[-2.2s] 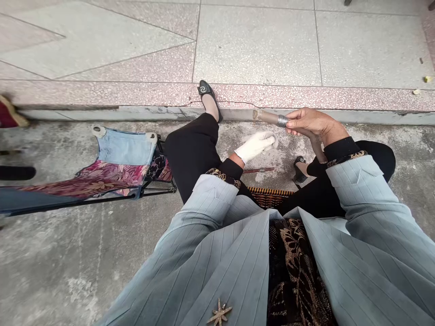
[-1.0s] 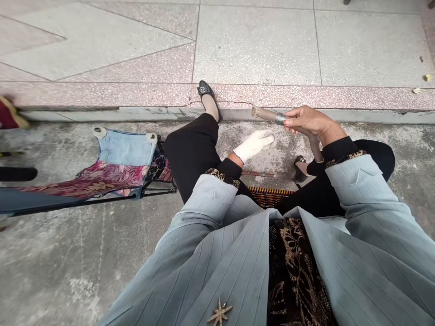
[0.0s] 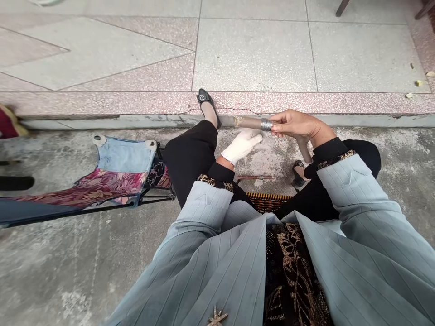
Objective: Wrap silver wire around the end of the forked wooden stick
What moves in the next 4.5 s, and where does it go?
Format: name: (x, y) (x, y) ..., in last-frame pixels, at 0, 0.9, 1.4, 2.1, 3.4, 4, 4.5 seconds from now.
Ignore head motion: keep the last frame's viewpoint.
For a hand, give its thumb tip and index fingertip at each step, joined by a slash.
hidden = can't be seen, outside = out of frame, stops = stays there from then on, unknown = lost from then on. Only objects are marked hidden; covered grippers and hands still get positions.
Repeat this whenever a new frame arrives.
forked wooden stick: (275, 127) (278, 138) (278, 130) (281, 151) (282, 151) (283, 122) (282, 142)
silver wire: (266, 125) (270, 141) (272, 147) (274, 155) (276, 156) (272, 119) (275, 144)
right hand: (268, 133)/(268, 133) (275, 143)/(276, 143) (271, 136)/(270, 137) (280, 157)/(281, 157) (281, 160)/(283, 158) (272, 125)/(274, 128) (279, 149)/(280, 146)

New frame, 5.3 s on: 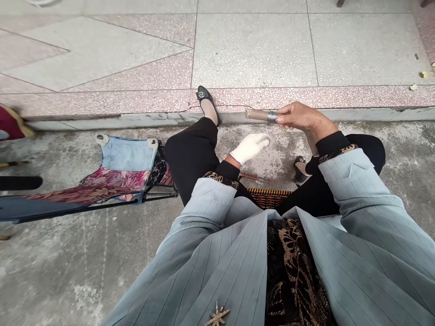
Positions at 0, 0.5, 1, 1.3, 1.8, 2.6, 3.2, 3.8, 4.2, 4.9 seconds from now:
forked wooden stick: (281, 119) (281, 129) (283, 136) (284, 141) (281, 119) (283, 118) (285, 117) (284, 143) (282, 130) (284, 129)
silver wire: (271, 117) (273, 130) (277, 148) (277, 142) (272, 118) (277, 147) (276, 115) (278, 146) (273, 131) (275, 130)
right hand: (272, 123)/(273, 124) (277, 132)/(279, 133) unknown

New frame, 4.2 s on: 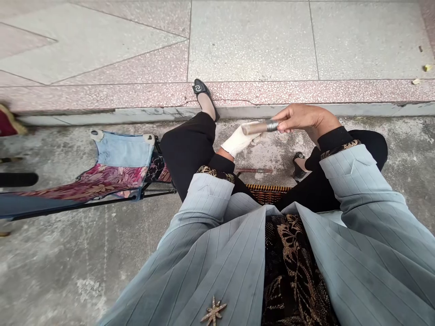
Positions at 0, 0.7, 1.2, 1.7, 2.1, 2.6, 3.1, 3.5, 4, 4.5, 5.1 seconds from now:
forked wooden stick: (281, 125) (283, 124) (282, 141) (280, 115) (282, 117) (282, 139) (283, 119) (281, 115) (283, 138) (283, 134) (282, 118)
silver wire: (272, 126) (274, 125) (275, 145) (270, 113) (274, 117) (275, 142) (273, 119) (271, 115) (277, 140) (275, 137) (274, 118)
left hand: (266, 129)/(264, 136) (267, 140)/(264, 145) (264, 137)/(263, 142) (271, 134)/(264, 141) (269, 137)/(265, 144) (264, 138)/(262, 143) (266, 131)/(263, 139) (269, 135)/(266, 142) (268, 139)/(265, 145) (269, 135)/(265, 138) (273, 138)/(270, 146)
right hand: (275, 132)/(268, 131) (280, 129)/(282, 129) (279, 149)/(283, 149) (271, 119)/(270, 121) (277, 122)/(280, 123) (280, 146)/(282, 146) (273, 127)/(270, 125) (275, 121)/(275, 121) (283, 142)/(286, 142) (281, 141)/(276, 141) (278, 123)/(280, 124)

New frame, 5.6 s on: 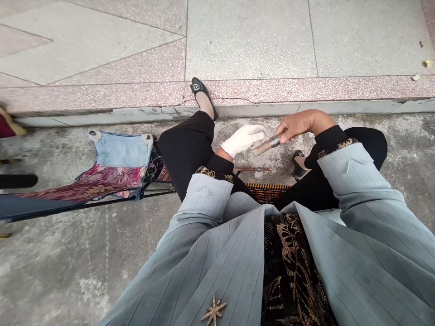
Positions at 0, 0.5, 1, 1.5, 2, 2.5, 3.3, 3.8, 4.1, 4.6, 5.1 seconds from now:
forked wooden stick: (281, 138) (280, 104) (280, 134) (278, 112) (278, 111) (280, 134) (267, 91) (267, 123) (268, 116) (270, 106) (270, 118)
silver wire: (274, 141) (268, 100) (272, 138) (266, 110) (268, 112) (272, 140) (256, 90) (259, 125) (262, 121) (258, 103) (261, 119)
left hand: (267, 135)/(263, 140) (266, 125)/(262, 133) (262, 137)/(260, 142) (267, 132)/(262, 139) (266, 132)/(262, 138) (260, 129)/(260, 132) (249, 107)/(249, 115) (252, 121)/(252, 125) (252, 116)/(254, 121) (256, 120)/(255, 128) (253, 122)/(253, 128)
right hand: (278, 144)/(276, 144) (267, 107)/(268, 107) (277, 142)/(275, 142) (268, 118)/(264, 115) (272, 119)/(270, 115) (278, 145)/(272, 141) (257, 95)/(254, 92) (265, 128)/(262, 130) (266, 124)/(255, 123) (260, 108)/(257, 106) (267, 124)/(263, 121)

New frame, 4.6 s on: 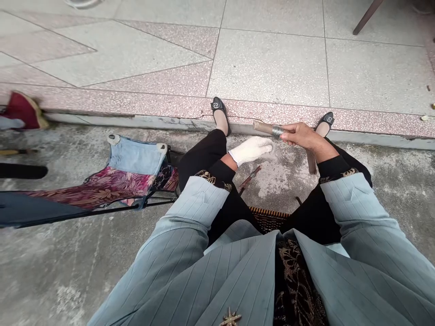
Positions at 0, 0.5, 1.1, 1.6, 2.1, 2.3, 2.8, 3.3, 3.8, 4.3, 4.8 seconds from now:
forked wooden stick: (287, 135) (284, 144) (283, 128) (288, 133) (288, 143) (287, 149) (282, 158) (288, 141) (284, 159) (293, 142) (290, 142)
silver wire: (277, 132) (277, 146) (277, 122) (282, 126) (279, 139) (278, 147) (275, 160) (280, 138) (278, 161) (284, 138) (280, 139)
left hand: (273, 148)/(271, 153) (269, 148)/(268, 153) (269, 143)/(267, 149) (272, 150)/(269, 153) (268, 151)/(267, 154) (268, 156)/(266, 156) (269, 150)/(270, 152) (279, 155)/(272, 162) (272, 157)/(269, 160) (278, 154)/(274, 161) (276, 158)/(271, 161)
right hand: (278, 137)/(275, 133) (281, 149)/(277, 146) (280, 131)/(279, 132) (282, 135)/(281, 134) (282, 143)/(280, 145) (283, 151)/(283, 151) (280, 166)/(276, 164) (281, 143)/(284, 146) (281, 165)/(284, 165) (284, 144)/(292, 148) (279, 143)/(283, 148)

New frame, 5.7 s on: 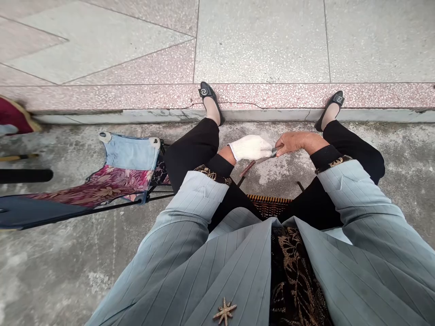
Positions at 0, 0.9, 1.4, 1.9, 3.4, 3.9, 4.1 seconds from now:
forked wooden stick: (281, 148) (284, 132) (292, 127) (285, 122) (283, 137) (290, 120) (288, 119)
silver wire: (275, 150) (276, 131) (284, 125) (276, 121) (276, 139) (282, 116) (279, 115)
left hand: (271, 153)/(264, 157) (269, 143)/(265, 147) (271, 134)/(268, 142) (270, 142)/(266, 149) (267, 141)/(264, 147) (269, 132)/(265, 140) (272, 137)/(268, 144)
right hand: (277, 157)/(279, 156) (280, 136)/(282, 134) (285, 133)/(281, 134) (279, 127)/(281, 126) (280, 143)/(281, 140) (280, 126)/(278, 128) (277, 120)/(280, 124)

